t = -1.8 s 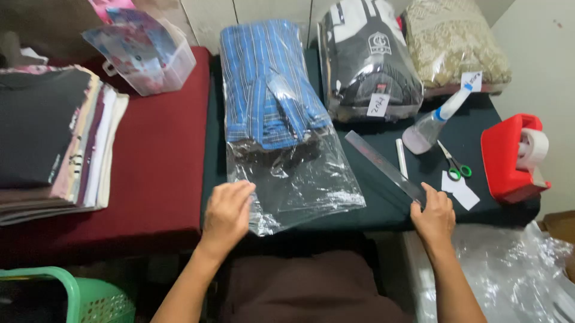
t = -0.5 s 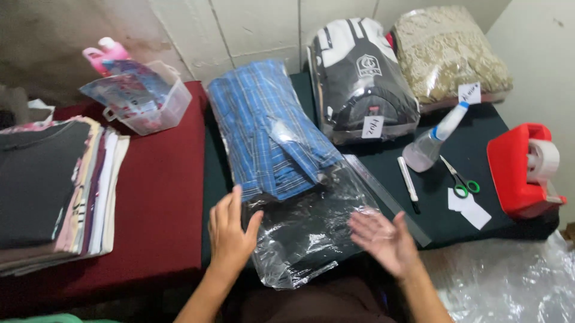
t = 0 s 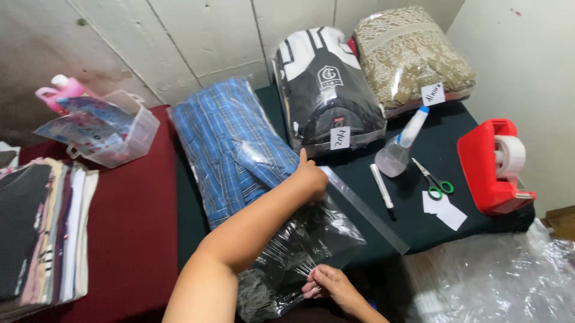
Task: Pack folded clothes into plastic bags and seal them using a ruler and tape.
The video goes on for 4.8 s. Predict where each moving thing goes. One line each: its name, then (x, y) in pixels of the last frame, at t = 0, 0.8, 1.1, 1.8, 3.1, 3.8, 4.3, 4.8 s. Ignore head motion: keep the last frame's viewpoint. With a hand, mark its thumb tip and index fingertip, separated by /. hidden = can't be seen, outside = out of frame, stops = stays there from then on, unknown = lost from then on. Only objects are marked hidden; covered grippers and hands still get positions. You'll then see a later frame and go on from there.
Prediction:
clear plastic bag of folded clothes: (250, 179) (255, 170) (250, 166) (253, 167) (254, 203) (215, 203) (168, 109) (182, 131)
left hand: (310, 201)/(316, 189) (332, 187)/(327, 179) (331, 169)/(334, 167) (337, 168)/(339, 166) (69, 91)/(92, 103) (16, 131)/(44, 135) (16, 25)/(21, 27) (98, 170)/(109, 169)
right hand: (317, 272)/(311, 279) (287, 284)/(279, 296) (344, 262)/(317, 254) (324, 257)/(319, 254) outside (244, 66)/(243, 80) outside (225, 114)/(225, 125)

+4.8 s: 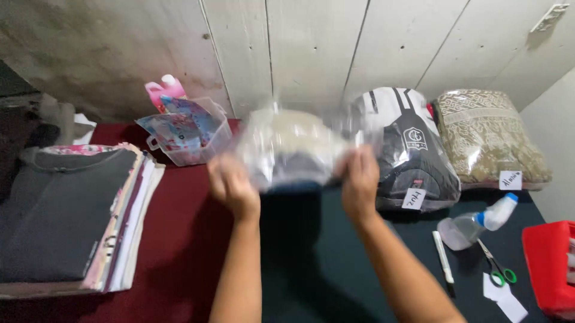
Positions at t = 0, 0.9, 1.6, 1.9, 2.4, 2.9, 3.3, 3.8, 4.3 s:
clear plastic bag of folded clothes: (292, 148) (302, 203) (302, 207) (300, 209) (299, 189) (299, 189) (299, 189) (295, 183) (298, 201)
left hand: (224, 163)/(231, 165) (269, 277)/(272, 273) (277, 280)/(274, 282) (264, 275)/(263, 274) (273, 140)/(274, 127) (286, 143)/(283, 132) (285, 140)/(280, 128) (296, 238)/(295, 210) (308, 298)/(305, 296)
right hand: (356, 149)/(347, 157) (355, 288)/(344, 282) (252, 156)/(258, 134) (244, 150)/(247, 130) (304, 130)/(306, 118) (289, 144)/(294, 130) (295, 137)/(304, 123) (325, 221)/(313, 202) (371, 318)/(354, 305)

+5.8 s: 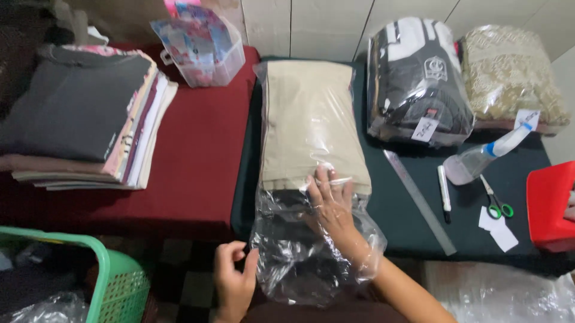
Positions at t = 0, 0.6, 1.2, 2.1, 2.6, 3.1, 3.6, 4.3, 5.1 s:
clear plastic bag of folded clothes: (312, 157) (310, 153) (311, 153) (313, 154) (311, 147) (308, 145) (304, 135) (309, 135) (310, 139)
left hand: (255, 252)/(244, 247) (298, 266)/(310, 240) (311, 273)/(318, 266) (322, 268)/(336, 260) (320, 259)/(339, 248) (315, 251)/(333, 242) (300, 252)/(290, 226) (274, 249)/(276, 234) (246, 265)/(246, 259)
right hand: (304, 218)/(310, 178) (300, 219)/(307, 178) (322, 200)/(302, 180) (316, 202)/(305, 178) (315, 191)/(303, 166) (314, 182)/(301, 159) (319, 215)/(325, 192) (353, 219)/(368, 214) (400, 250)/(402, 247)

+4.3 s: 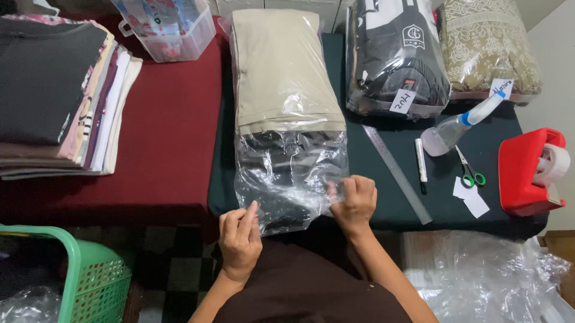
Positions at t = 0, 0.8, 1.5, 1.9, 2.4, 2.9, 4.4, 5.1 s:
metal ruler: (396, 173) (396, 173) (396, 173) (396, 173) (396, 165) (404, 163) (328, 207) (326, 215)
left hand: (254, 217)/(255, 202) (226, 235)/(226, 229) (225, 251)/(226, 250) (228, 254)/(224, 249) (293, 242)/(288, 217) (289, 219)/(301, 209) (271, 218)/(288, 214) (272, 217)/(287, 212)
right hand: (333, 186)/(346, 179) (378, 213)/(380, 208) (384, 226)/(386, 220) (386, 231)/(385, 224) (408, 189)/(415, 175) (415, 193)/(416, 184) (355, 214)/(341, 198) (384, 201)/(372, 200)

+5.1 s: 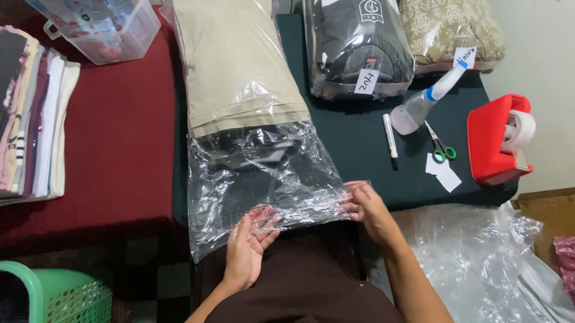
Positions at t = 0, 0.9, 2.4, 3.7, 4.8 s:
left hand: (243, 216)/(260, 208) (248, 224)/(241, 204) (240, 214)/(240, 210) (220, 237)/(194, 222) (237, 231)/(245, 217)
right hand: (356, 187)/(345, 187) (348, 189)/(341, 189) (343, 198)/(350, 199) (336, 198)/(321, 193) (338, 200)/(321, 193)

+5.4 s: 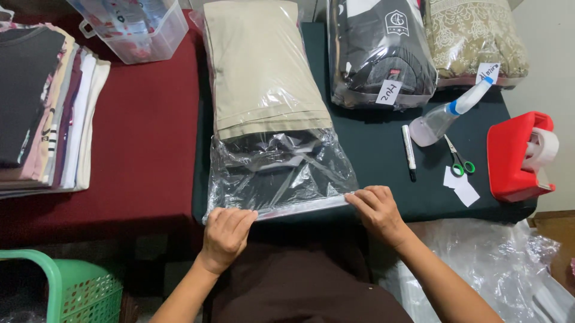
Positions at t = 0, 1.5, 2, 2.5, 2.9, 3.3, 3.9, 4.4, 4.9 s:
metal ruler: (301, 206) (301, 204) (293, 203) (303, 201) (302, 202) (304, 201) (299, 198) (290, 196) (284, 194)
left hand: (247, 219)/(254, 212) (229, 214)/(231, 210) (220, 210)/(224, 204) (261, 219)/(264, 197) (257, 215)/(264, 197) (255, 216)/(262, 200) (236, 210)/(244, 200) (226, 206)/(230, 200) (217, 207)/(221, 201)
right hand: (359, 206)/(348, 194) (356, 204)/(348, 192) (352, 206)/(345, 191) (353, 204)/(345, 191) (351, 204)/(345, 191) (355, 201)/(351, 189) (360, 196)/(352, 189) (364, 191)/(350, 184) (364, 189)/(344, 184)

